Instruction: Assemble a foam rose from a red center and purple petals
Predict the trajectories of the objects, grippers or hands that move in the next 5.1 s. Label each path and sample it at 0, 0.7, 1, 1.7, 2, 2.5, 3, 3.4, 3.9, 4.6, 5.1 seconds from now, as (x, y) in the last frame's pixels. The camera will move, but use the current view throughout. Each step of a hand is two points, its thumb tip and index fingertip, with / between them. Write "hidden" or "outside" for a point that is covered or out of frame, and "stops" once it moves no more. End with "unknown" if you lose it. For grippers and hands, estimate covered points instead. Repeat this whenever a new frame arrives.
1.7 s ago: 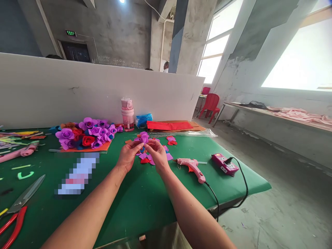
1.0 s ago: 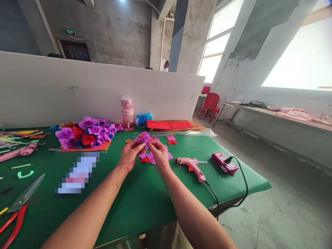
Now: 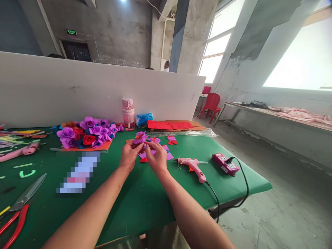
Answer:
purple foam rose with red center: (141, 138) (141, 138) (141, 138) (143, 143) (143, 145) (144, 146) (143, 139) (144, 140) (145, 139) (149, 144) (149, 144)
left hand: (146, 143)/(144, 140) (147, 144)/(142, 142) (147, 143)/(141, 142) (148, 146)/(143, 141) (146, 145)/(143, 141) (146, 148)/(145, 143) (146, 146)/(143, 142) (144, 147)/(145, 147) (148, 148)/(149, 144) (147, 149)/(147, 149) (147, 150)/(146, 151)
right hand: (147, 145)/(143, 143) (147, 146)/(144, 143) (146, 147)/(143, 143) (159, 136)/(153, 144) (152, 139)/(150, 146) (150, 141)/(149, 143) (159, 137)/(155, 139) (145, 147)/(142, 144) (145, 146)/(143, 142) (154, 138)/(152, 144) (155, 138)/(153, 146)

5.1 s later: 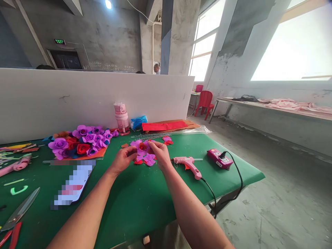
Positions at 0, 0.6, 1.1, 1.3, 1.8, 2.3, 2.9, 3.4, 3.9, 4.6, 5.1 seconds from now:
purple foam rose with red center: (143, 147) (143, 148) (140, 148) (140, 151) (138, 149) (124, 140) (122, 139) (126, 142) (126, 144) (127, 146) (128, 146)
pink hot glue gun: (188, 163) (188, 163) (188, 163) (188, 163) (188, 163) (188, 163) (188, 163) (187, 162) (178, 155) (149, 146) (147, 146)
left hand: (141, 153)/(141, 155) (141, 154)/(140, 156) (142, 153)/(142, 151) (142, 154)/(141, 154) (140, 151)/(138, 152) (130, 146)/(128, 146) (130, 147)/(127, 144) (133, 149)/(130, 148) stops
right hand: (148, 141)/(147, 149) (147, 143)/(146, 147) (146, 142)/(146, 147) (146, 142)/(145, 146) (151, 139)/(146, 140) (147, 141)/(142, 145) (189, 158)/(187, 161) (194, 169)/(194, 169) (178, 155)/(174, 161) (147, 152)/(148, 155) (145, 153)/(148, 157)

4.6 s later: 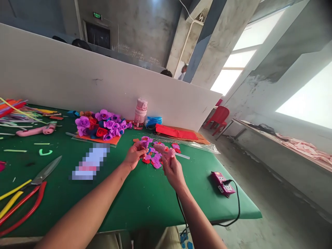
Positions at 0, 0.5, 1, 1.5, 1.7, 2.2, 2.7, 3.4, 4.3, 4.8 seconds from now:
right hand: (162, 157)/(161, 159) (161, 157)/(161, 161) (161, 157)/(159, 154) (161, 156)/(157, 149) (160, 156)/(157, 149) (160, 156)/(157, 151) (161, 156)/(158, 150) (160, 161)/(158, 156) stops

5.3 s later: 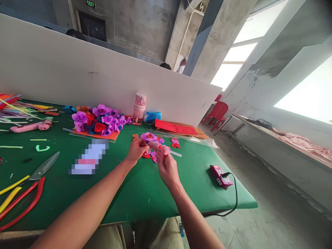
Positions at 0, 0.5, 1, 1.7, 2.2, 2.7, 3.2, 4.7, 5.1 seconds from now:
purple foam rose with red center: (146, 138) (147, 138) (149, 140) (149, 139) (151, 141) (150, 141) (153, 139) (153, 138) (155, 141)
pink hot glue gun: (162, 150) (176, 155) (196, 167) (193, 169) stops
left hand: (150, 147)/(147, 146) (152, 147)/(147, 145) (155, 148)/(151, 146) (154, 147)/(151, 142) (156, 149)/(153, 141) (156, 149)/(152, 142) (157, 148)/(154, 144) (156, 146)/(151, 144) (154, 147)/(153, 147)
right hand: (158, 156)/(156, 152) (176, 157)/(170, 158) (191, 170)/(193, 172) (170, 143)/(162, 145) (158, 148)/(153, 143) (156, 149)/(152, 143) (148, 148)/(157, 142) (162, 144)/(161, 147) (153, 149)/(155, 146)

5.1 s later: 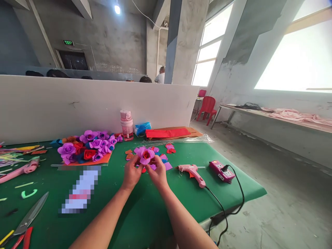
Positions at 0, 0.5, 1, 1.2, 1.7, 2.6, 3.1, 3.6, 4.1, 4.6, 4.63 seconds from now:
purple foam rose with red center: (145, 155) (153, 155) (156, 150) (154, 152) (141, 194) (126, 229) (136, 238) (136, 244) outside outside outside
left hand: (146, 161)/(145, 161) (149, 163)/(146, 156) (141, 154)/(140, 161) (141, 159)/(139, 153) (147, 248)/(139, 239) outside outside outside outside outside outside
right hand: (145, 163)/(146, 160) (149, 160)/(149, 156) (156, 155)/(155, 154) (153, 159)/(154, 156) (143, 218)/(149, 187) (153, 239)/(145, 233) outside outside outside/(150, 247) outside outside

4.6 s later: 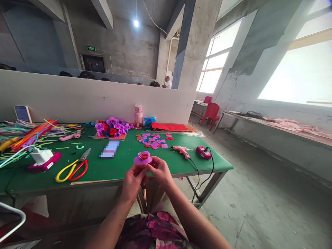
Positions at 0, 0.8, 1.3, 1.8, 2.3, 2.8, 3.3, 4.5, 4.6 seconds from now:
right hand: (144, 164)/(143, 163) (151, 161)/(152, 164) (151, 161)/(154, 166) (158, 156)/(159, 168) (152, 154)/(158, 160) (155, 149)/(152, 149) (153, 150)/(153, 151) (154, 152)/(154, 155) (156, 153)/(155, 154)

